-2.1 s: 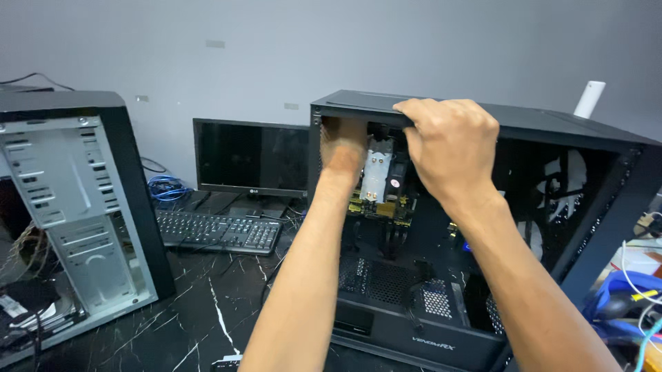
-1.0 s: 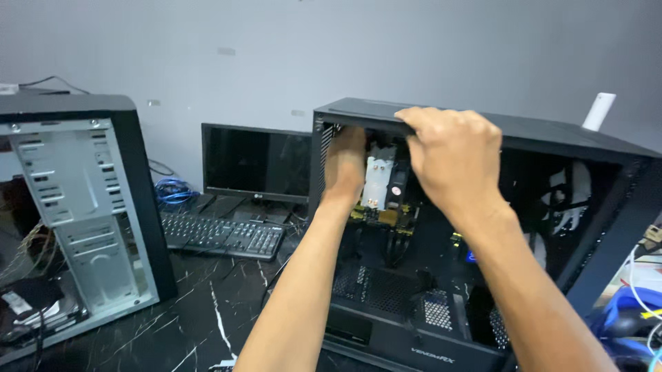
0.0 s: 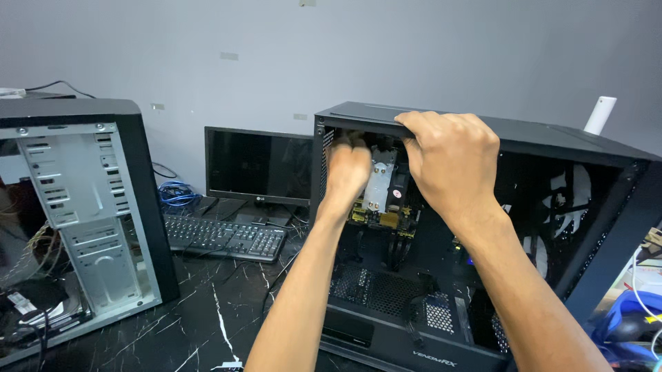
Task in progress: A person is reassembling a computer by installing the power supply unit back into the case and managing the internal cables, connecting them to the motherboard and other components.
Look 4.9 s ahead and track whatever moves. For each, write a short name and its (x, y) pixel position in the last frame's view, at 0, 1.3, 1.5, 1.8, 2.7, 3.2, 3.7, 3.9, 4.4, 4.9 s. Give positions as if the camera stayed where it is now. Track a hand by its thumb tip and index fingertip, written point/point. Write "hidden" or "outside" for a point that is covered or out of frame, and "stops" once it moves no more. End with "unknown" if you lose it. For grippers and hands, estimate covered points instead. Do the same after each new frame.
left hand: (377, 153)/(371, 155) (364, 160)/(356, 165) (372, 154)/(367, 153) (372, 151)/(377, 137) (376, 141)/(382, 123) (373, 137)/(380, 126) (379, 147)/(378, 128) (374, 143)/(379, 131) stops

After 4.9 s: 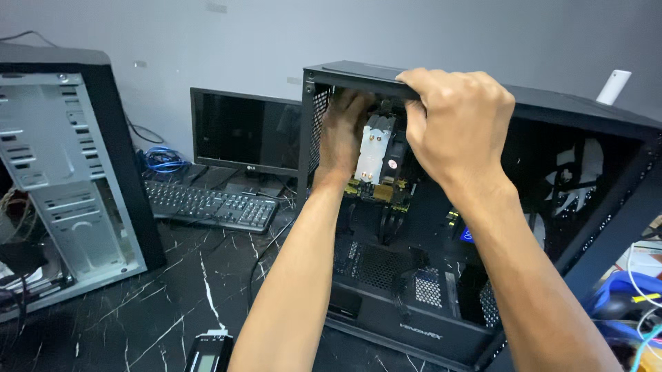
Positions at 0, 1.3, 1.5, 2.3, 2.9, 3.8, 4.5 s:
left hand: (371, 108)/(381, 96) (318, 231)/(302, 216) (320, 252)/(283, 232) (319, 317)/(305, 292) (275, 348)/(289, 331) (403, 223)/(404, 215) (401, 224)/(410, 217)
right hand: (422, 99)/(403, 84) (395, 206)/(401, 161) (378, 321)/(390, 279) (417, 354)/(410, 333) (338, 348)/(345, 324) (424, 234)/(424, 226) (428, 215)/(420, 217)

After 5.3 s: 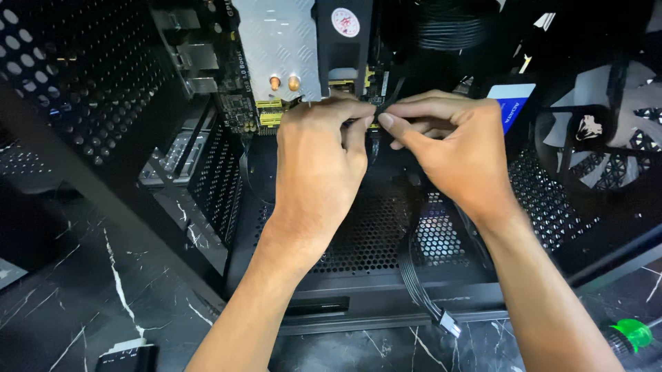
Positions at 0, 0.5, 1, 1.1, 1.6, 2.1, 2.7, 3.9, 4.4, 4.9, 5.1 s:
thin black internal cable: (382, 107) (382, 108) (383, 106) (381, 106) (385, 103) (401, 88) (392, 83) hidden hidden hidden hidden
left hand: (364, 122)/(376, 116) (359, 123)/(373, 115) (353, 124)/(371, 114) (353, 124)/(372, 116) (357, 121)/(370, 110) (368, 127)/(371, 112) (366, 125)/(369, 126) (360, 134)/(370, 125) (367, 126)/(374, 129) (369, 132)/(375, 136) (372, 131)/(383, 130)
right hand: (381, 123)/(381, 120) (382, 124)/(381, 119) (385, 121)/(385, 122) (385, 120)/(386, 120) (387, 126)/(386, 112) (388, 102)/(396, 98) (396, 78)/(388, 88) (427, 70)/(424, 59) (405, 98)/(412, 87) (399, 100)/(410, 104) (401, 85)/(415, 86)

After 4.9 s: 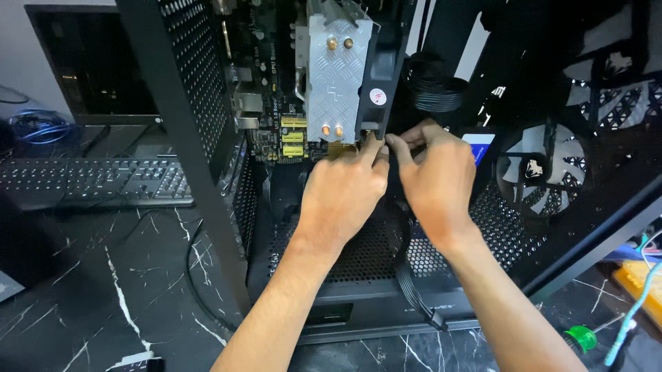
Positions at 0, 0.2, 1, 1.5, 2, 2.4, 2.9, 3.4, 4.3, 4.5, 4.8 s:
left hand: (373, 166)/(377, 169) (376, 166)/(383, 165) (376, 177)/(385, 172) (381, 179)/(387, 176) (381, 184)/(396, 160) (385, 185)/(395, 158) (389, 185)/(392, 160) (383, 208)/(375, 205) (318, 17)/outside (325, 39)/outside outside
right hand: (396, 142)/(404, 146) (399, 132)/(408, 132) (413, 115)/(436, 67) (414, 117)/(434, 87) (454, 133)/(445, 62) outside outside (386, 5)/(330, 7) outside outside outside

